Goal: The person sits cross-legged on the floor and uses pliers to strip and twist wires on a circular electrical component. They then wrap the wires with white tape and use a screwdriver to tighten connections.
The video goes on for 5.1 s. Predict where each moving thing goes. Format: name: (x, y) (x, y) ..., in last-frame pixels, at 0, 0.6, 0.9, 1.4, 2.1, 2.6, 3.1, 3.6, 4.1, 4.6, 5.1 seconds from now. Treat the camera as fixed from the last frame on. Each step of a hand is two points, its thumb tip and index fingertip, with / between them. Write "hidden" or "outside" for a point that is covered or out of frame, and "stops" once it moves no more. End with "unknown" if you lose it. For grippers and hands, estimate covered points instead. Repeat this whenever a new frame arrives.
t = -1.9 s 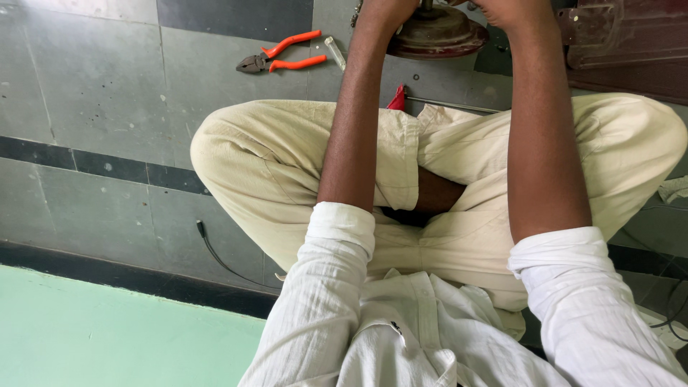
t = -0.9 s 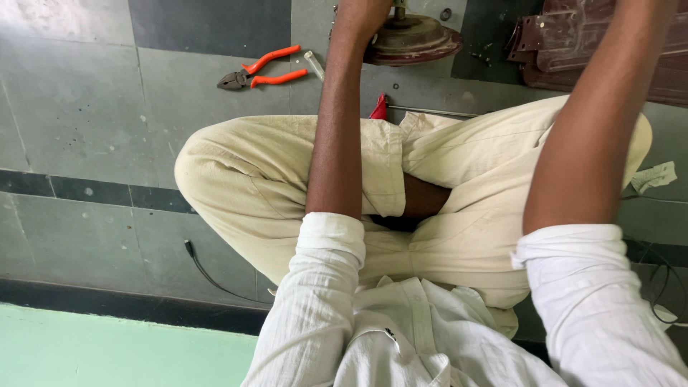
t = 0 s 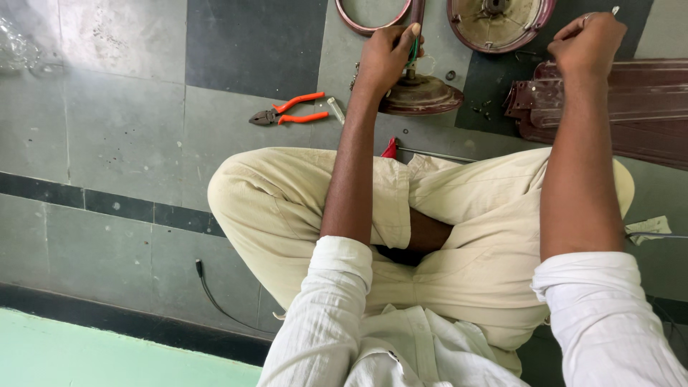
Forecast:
right hand: (557, 44)/(559, 39) (444, 58)/(444, 50) (426, 68)/(417, 56) (424, 66)/(417, 60) (421, 65)/(415, 55) (423, 66)/(419, 56) (415, 70)/(420, 60) (421, 70)/(423, 57) (424, 72)/(419, 55) (419, 72)/(423, 61) (474, 99)/(480, 104)

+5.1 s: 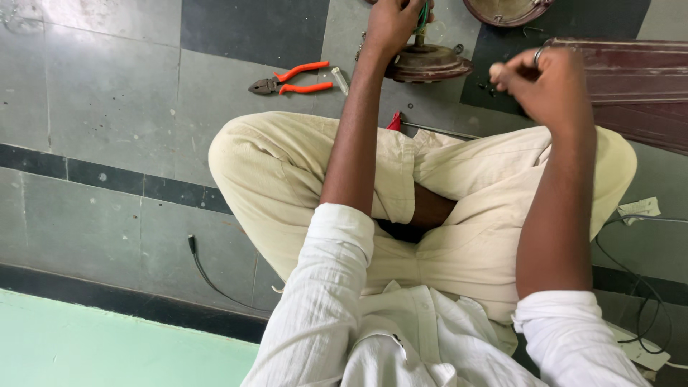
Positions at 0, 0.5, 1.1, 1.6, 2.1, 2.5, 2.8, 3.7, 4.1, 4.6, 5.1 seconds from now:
clear-handled tester screwdriver: (341, 82) (367, 116) (339, 89) (447, 117) (491, 31) (457, 37) (453, 38) (437, 38) (437, 38) (436, 35) (430, 36)
left hand: outside/(425, 3) outside outside/(425, 7) outside/(425, 10) outside/(427, 5) outside/(424, 8) outside/(424, 5) outside/(418, 13) outside/(422, 11) outside/(415, 12) outside/(414, 15)
right hand: (492, 65)/(497, 71) (373, 119)/(369, 112) (364, 111)/(364, 94) (436, 131)/(445, 109) (477, 41)/(517, 6) (444, 47)/(459, 32) (439, 50)/(454, 38) (442, 54)/(452, 43) (438, 52)/(455, 39) (441, 48)/(452, 31) (433, 51)/(462, 47)

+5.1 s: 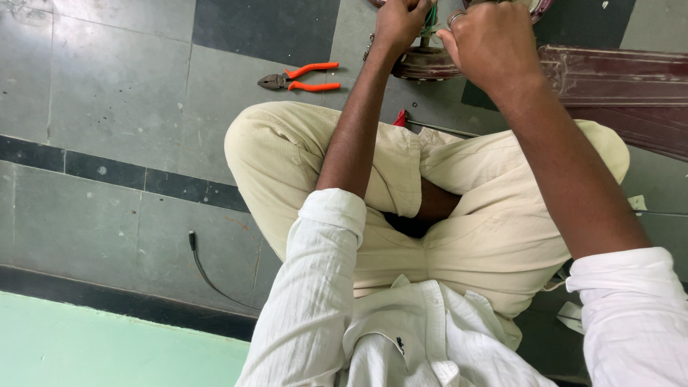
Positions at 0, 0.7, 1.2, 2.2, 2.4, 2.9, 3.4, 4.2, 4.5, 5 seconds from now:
clear-handled tester screwdriver: (437, 31) (454, 35) (451, 35) (445, 35) (448, 40) (450, 38) stops
right hand: (442, 40)/(469, 38) (455, 44)/(468, 28) (457, 43)/(467, 23) (449, 42)/(471, 42) (453, 47)/(463, 27) (453, 44)/(465, 19) (452, 43)/(465, 26) (456, 41)/(474, 29) (457, 40)/(475, 34) (453, 41)/(468, 26)

